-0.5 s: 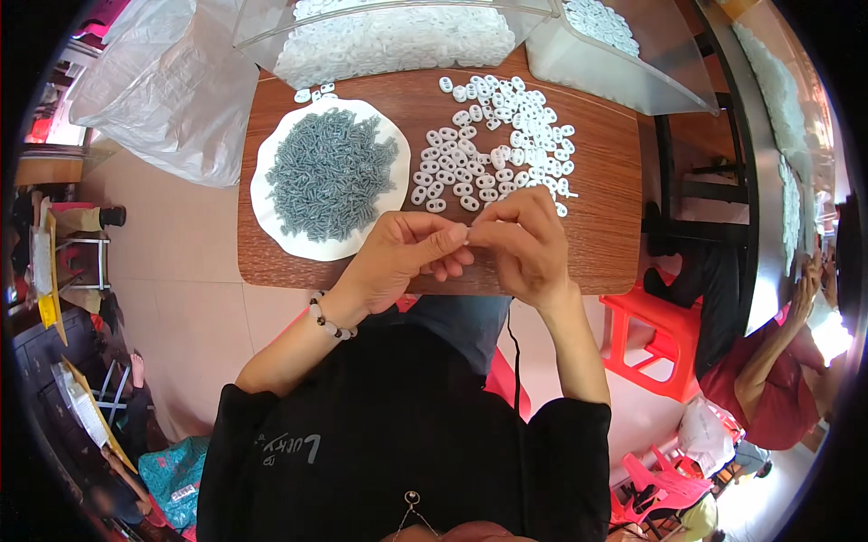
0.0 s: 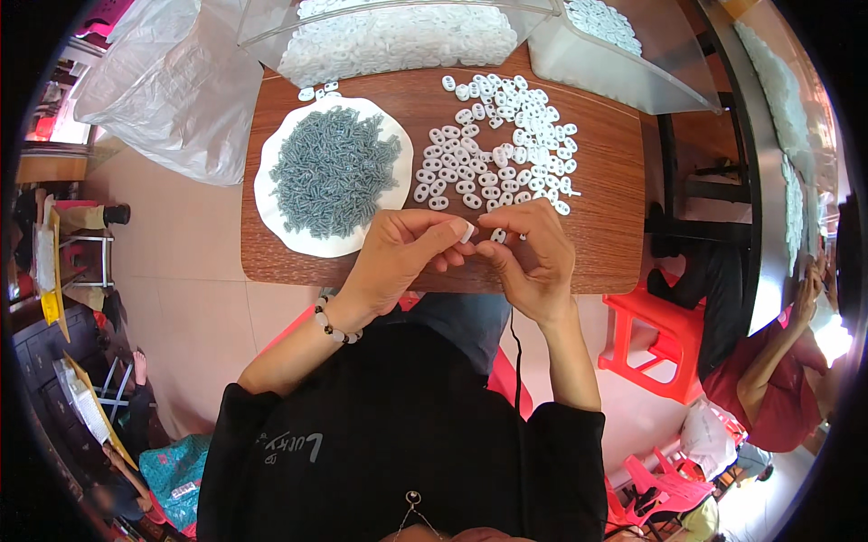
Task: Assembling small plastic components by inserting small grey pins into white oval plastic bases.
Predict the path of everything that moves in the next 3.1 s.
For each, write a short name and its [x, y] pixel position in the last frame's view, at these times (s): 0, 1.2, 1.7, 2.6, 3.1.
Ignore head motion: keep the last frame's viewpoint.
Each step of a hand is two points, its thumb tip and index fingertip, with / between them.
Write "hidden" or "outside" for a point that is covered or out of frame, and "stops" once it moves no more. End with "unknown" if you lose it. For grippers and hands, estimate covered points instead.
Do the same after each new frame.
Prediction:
white oval plastic base: [467, 232] [470, 250] [470, 253] [470, 244] [475, 251]
left hand: [459, 226]/[469, 232] [467, 248]/[477, 261] [464, 260]/[465, 268] [414, 249]/[413, 241] [305, 180]/[299, 174]
right hand: [483, 243]/[491, 224] [479, 259]/[480, 237] [479, 264]/[484, 258] [480, 248]/[479, 252] [485, 253]/[485, 260]

